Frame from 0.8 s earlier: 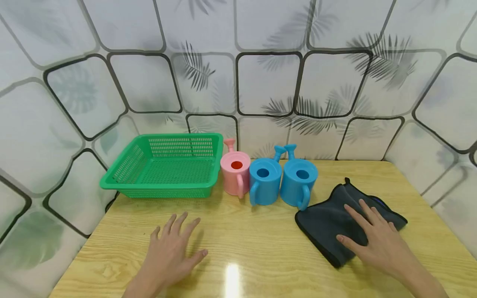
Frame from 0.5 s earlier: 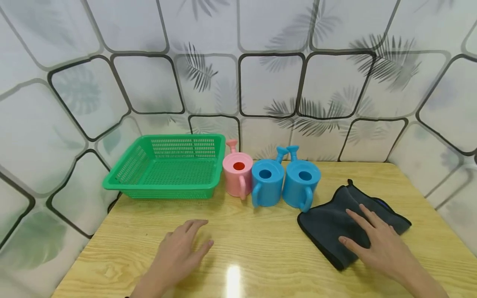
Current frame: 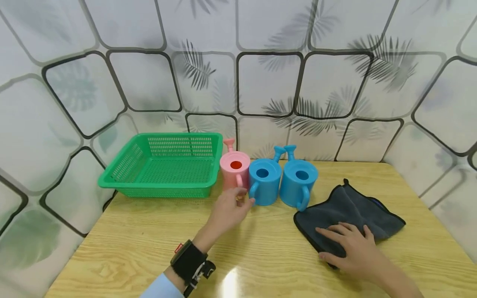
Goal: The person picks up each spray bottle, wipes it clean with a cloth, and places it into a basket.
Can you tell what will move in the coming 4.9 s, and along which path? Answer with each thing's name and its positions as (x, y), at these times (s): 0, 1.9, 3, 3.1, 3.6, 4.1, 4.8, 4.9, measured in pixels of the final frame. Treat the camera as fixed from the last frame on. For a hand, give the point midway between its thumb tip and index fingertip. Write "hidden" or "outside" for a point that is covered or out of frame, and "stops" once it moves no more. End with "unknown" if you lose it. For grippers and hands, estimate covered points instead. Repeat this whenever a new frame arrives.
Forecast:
blue watering can: (265, 181) (259, 210) (270, 224) (270, 225) (271, 211) (267, 213) (265, 228) (264, 228)
dark grey and blue cloth: (347, 217) hidden (347, 229) (347, 228) (335, 229) (332, 230) (338, 231) (338, 231)
left hand: (250, 196) (235, 205) (255, 206) (255, 206) (247, 199) (242, 204) (244, 212) (244, 212)

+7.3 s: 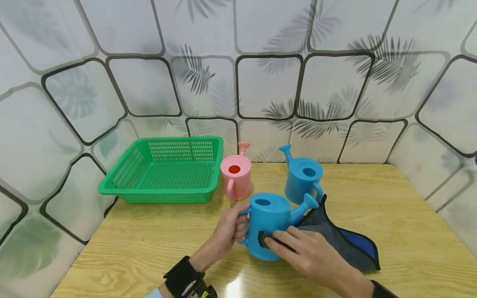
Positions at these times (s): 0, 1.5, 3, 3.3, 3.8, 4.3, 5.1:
dark grey and blue cloth: (337, 238) (336, 239) (334, 241) (336, 241) (350, 247) (341, 243) (333, 241)
right hand: (271, 246) (273, 246) (270, 263) (273, 245) (280, 225) (272, 239) (267, 273)

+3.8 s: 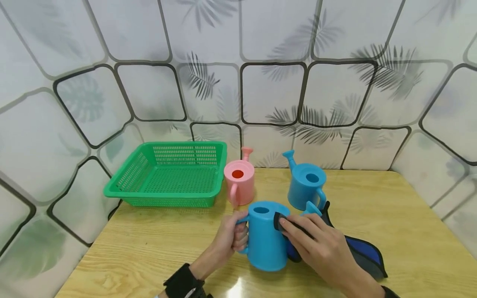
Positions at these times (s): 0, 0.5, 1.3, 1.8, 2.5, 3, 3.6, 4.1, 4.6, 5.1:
blue watering can: (267, 236) (265, 235) (265, 231) (264, 232) (266, 239) (267, 239) (260, 226) (259, 224) (265, 234) (264, 232)
dark grey and blue cloth: (354, 253) (345, 249) (336, 247) (337, 248) (351, 253) (351, 253) (340, 246) (341, 246) (349, 251) (322, 250)
left hand: (241, 222) (240, 222) (237, 220) (236, 221) (238, 224) (239, 224) (229, 217) (227, 217) (236, 223) (234, 222)
right hand: (283, 230) (275, 243) (269, 278) (272, 279) (287, 237) (287, 234) (281, 253) (284, 250) (287, 233) (309, 214)

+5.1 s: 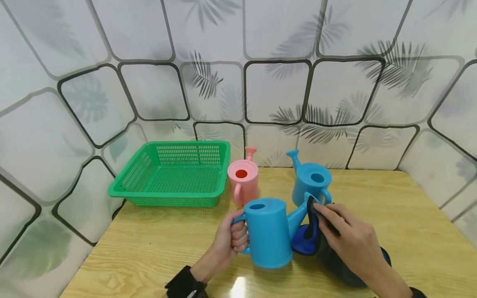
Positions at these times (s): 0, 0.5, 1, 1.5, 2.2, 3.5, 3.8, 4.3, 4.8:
blue watering can: (268, 233) (272, 234) (268, 233) (270, 237) (268, 218) (268, 214) stops
dark grey and blue cloth: (328, 252) (327, 265) (356, 252) (326, 263) (325, 257) (345, 250) (350, 252) (357, 256) (348, 250)
right hand: (314, 215) (303, 228) (295, 236) (306, 224) (318, 223) (278, 251) (288, 242) (300, 233) (286, 244)

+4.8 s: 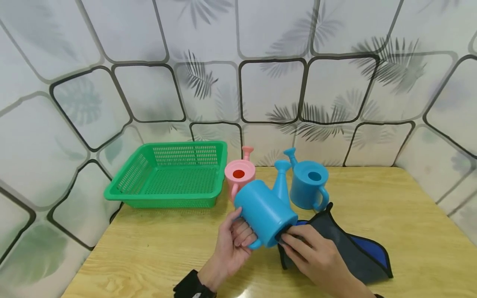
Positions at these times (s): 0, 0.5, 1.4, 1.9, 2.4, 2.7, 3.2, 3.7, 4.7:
blue watering can: (265, 213) (263, 210) (262, 212) (263, 211) (262, 209) (261, 209) (267, 221) (272, 225) (273, 226)
dark grey and blue cloth: (345, 248) (341, 245) (351, 250) (346, 247) (338, 245) (342, 246) (334, 238) (350, 199) (332, 220)
left hand: (237, 219) (235, 217) (233, 219) (234, 218) (232, 218) (232, 218) (232, 225) (244, 233) (256, 236)
right hand: (283, 244) (276, 248) (291, 233) (286, 239) (273, 253) (283, 241) (339, 194) (338, 150) (281, 255)

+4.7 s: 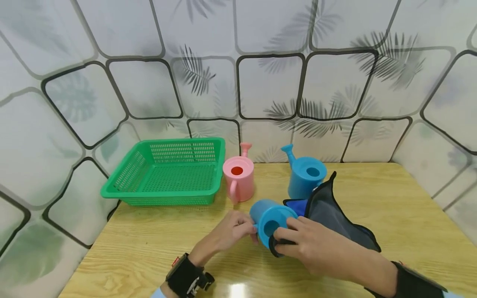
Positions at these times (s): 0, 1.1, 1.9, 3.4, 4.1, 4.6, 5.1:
blue watering can: (272, 223) (276, 229) (270, 224) (271, 227) (275, 226) (282, 232) (286, 239)
dark grey and blue cloth: (331, 217) (327, 205) (331, 221) (326, 224) (340, 250) (335, 203) (340, 249)
left hand: (254, 233) (256, 238) (252, 234) (250, 234) (257, 244) (261, 257) (265, 258)
right hand: (280, 251) (288, 222) (282, 253) (284, 259) (299, 218) (330, 149) (277, 211)

